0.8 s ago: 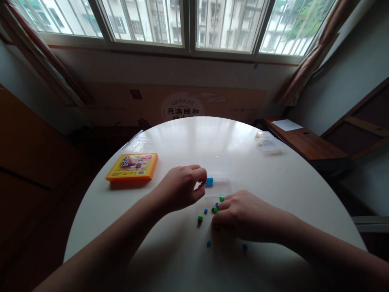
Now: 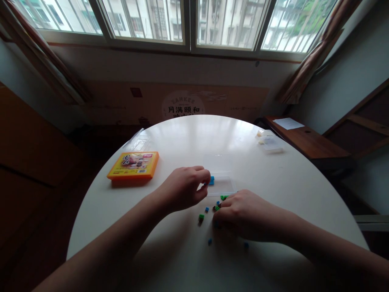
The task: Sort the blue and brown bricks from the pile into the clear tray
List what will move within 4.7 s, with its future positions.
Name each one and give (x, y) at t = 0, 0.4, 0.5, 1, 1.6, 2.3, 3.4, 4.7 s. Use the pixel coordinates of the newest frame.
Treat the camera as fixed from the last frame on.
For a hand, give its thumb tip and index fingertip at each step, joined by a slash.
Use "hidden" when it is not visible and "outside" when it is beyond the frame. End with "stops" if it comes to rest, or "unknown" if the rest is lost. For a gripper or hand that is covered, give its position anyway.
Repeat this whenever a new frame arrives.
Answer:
right hand: (223, 222)/(225, 228) (225, 223)/(227, 229) (226, 218)/(227, 223) (224, 184)/(221, 185) (228, 185)/(222, 188) (227, 183)/(217, 184) (224, 182)/(216, 183) (229, 176)/(219, 174)

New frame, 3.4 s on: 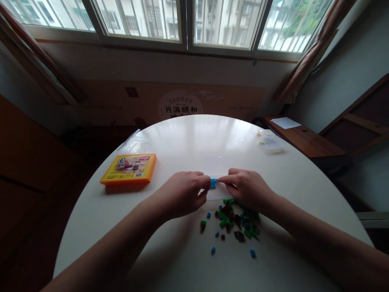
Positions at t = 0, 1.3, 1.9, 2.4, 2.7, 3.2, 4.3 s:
small blue brick: (215, 181) hidden (221, 188) (224, 184) (222, 184) (220, 185) (219, 181)
left hand: (203, 194)/(206, 194) (206, 189)/(209, 192) (220, 191)/(213, 190) (213, 188)/(205, 189) (208, 188)/(200, 194) stops
right hand: (226, 184)/(218, 185) (231, 178)/(221, 176) (226, 191)/(221, 190) (229, 186)/(225, 187) (226, 181)/(222, 183) (222, 183)/(222, 184) (222, 182)/(221, 183)

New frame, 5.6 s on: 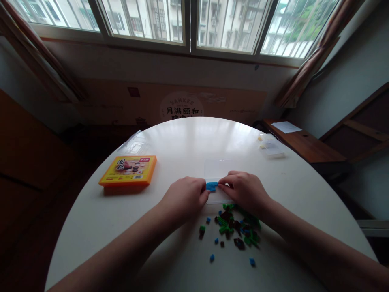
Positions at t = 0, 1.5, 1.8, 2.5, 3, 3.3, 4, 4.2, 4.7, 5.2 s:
small blue brick: (208, 220) hidden (207, 219) (220, 186) (221, 189) (221, 189) (216, 188) stops
right hand: (222, 184)/(219, 187) (210, 220)/(220, 227) (211, 223)/(219, 231) (223, 186)/(221, 187) (228, 183)/(225, 183) (229, 193)/(223, 193) (225, 191)/(218, 191) stops

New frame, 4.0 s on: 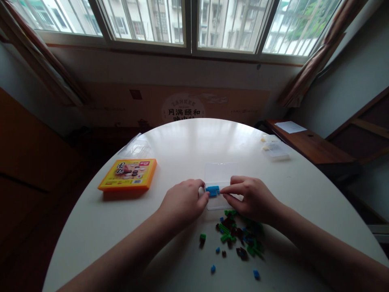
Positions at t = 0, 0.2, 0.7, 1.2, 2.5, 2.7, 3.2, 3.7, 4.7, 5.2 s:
small blue brick: hidden hidden hidden hidden (254, 241) hidden hidden hidden hidden (244, 230)
left hand: (208, 193)/(205, 190) (208, 193)/(205, 190) (208, 194)/(205, 191) (209, 194)/(205, 190) (210, 188)/(197, 198) stops
right hand: (227, 196)/(219, 196) (226, 196)/(219, 197) (226, 196)/(219, 197) (225, 195)/(220, 196) (268, 234)/(270, 247) (265, 237)/(265, 253) (260, 239)/(255, 256) (256, 238)/(259, 252) (250, 241)/(254, 249) (245, 235)/(248, 241)

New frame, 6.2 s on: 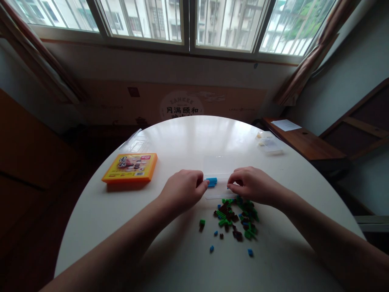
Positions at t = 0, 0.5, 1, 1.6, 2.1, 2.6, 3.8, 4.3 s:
small blue brick: (229, 189) (227, 189) (226, 191) (218, 184) stops
right hand: (231, 187)/(230, 191) (228, 186)/(229, 189) (235, 188)/(227, 193) (228, 185)/(216, 185) (229, 184)/(217, 184) (230, 186)/(219, 189) stops

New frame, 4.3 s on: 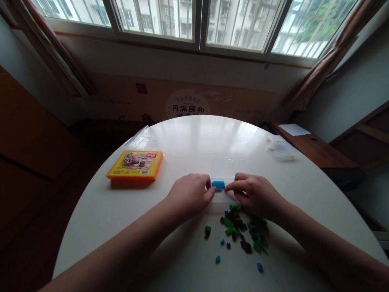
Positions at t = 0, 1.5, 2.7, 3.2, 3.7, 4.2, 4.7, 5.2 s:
left hand: (216, 189)/(209, 193) (215, 184)/(205, 190) (222, 219)/(233, 221) (221, 212)/(233, 217) (217, 212)/(218, 220) (216, 212)/(222, 218) (217, 213)/(221, 219) (217, 210)/(218, 216)
right hand: (236, 191)/(225, 193) (251, 191)/(239, 191) (280, 230)/(271, 234) (276, 219)/(267, 226) (267, 208)/(258, 214) (268, 212)/(254, 217) (271, 218)/(261, 225) (256, 198)/(250, 199)

